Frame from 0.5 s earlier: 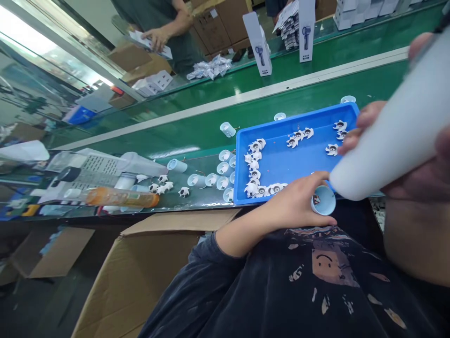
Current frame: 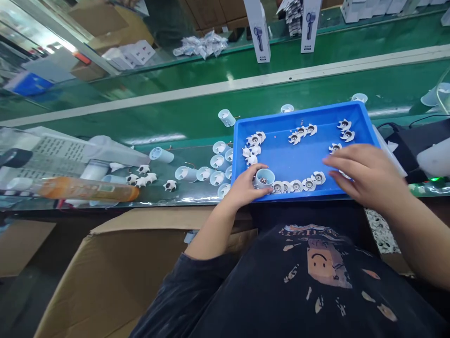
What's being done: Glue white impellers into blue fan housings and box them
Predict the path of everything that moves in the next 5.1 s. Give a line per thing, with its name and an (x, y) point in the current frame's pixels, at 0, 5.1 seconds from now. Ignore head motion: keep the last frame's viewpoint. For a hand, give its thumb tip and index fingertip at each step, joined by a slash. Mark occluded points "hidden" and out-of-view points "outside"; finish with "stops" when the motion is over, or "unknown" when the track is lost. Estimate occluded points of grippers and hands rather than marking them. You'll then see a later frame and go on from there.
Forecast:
left hand: (269, 189)/(265, 169) (354, 226)/(355, 195)

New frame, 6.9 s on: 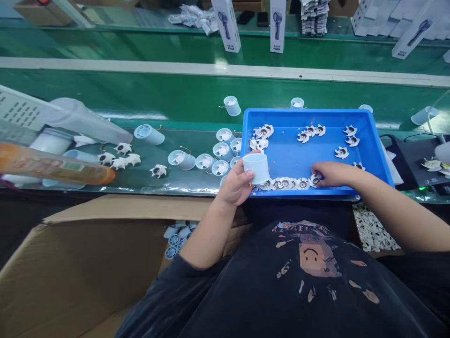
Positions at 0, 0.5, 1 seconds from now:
light blue fan housing: (256, 169) (257, 168) (273, 183)
white impeller: (316, 178) (319, 165) (308, 162)
left hand: (256, 172)/(260, 151) (259, 173)/(260, 152) (286, 195)/(282, 171)
right hand: (317, 181)/(314, 172) (323, 165)/(320, 161) (311, 165)/(309, 158)

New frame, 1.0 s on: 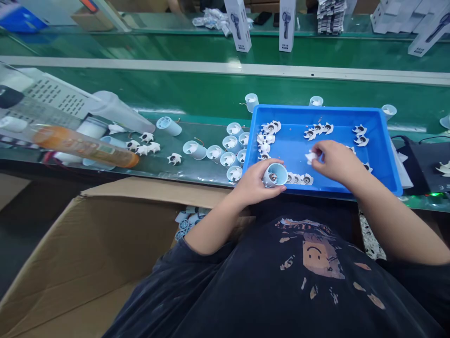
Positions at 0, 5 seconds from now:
left hand: (287, 188)/(285, 165) (272, 170)/(264, 156)

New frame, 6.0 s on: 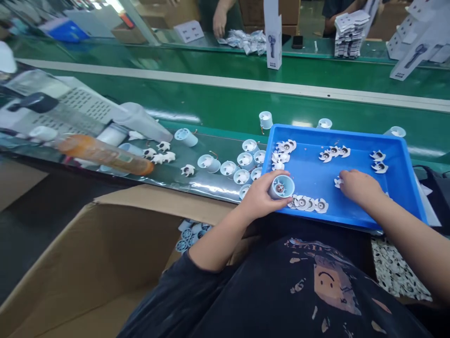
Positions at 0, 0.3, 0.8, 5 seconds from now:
light blue fan housing: (282, 188) (289, 194) (255, 171) hidden
white impeller: (338, 182) (317, 178) hidden hidden
left hand: (292, 198)/(289, 177) (299, 207)/(296, 182) (273, 178)/(258, 156) (228, 267)/(224, 265)
right hand: (342, 183)/(343, 180) (330, 179)/(327, 175) (299, 189)/(295, 186) unknown

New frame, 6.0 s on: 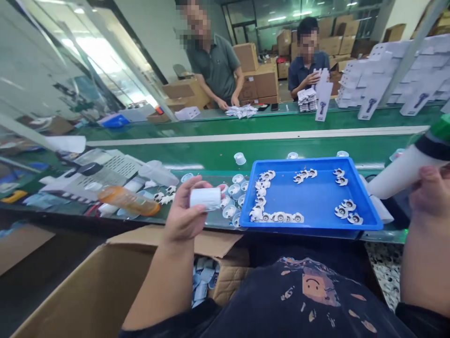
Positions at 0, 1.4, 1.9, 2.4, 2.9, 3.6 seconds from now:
light blue fan housing: (205, 198) (258, 214) (214, 221) (220, 205) (249, 210) (221, 177)
white impeller: (298, 218) (298, 218) (289, 214) (300, 199) (298, 198) hidden
left hand: (207, 200)/(205, 173) (267, 230)/(265, 206) (224, 221)/(217, 206) (228, 210)/(222, 194) (254, 221)/(255, 196) (229, 186)/(224, 174)

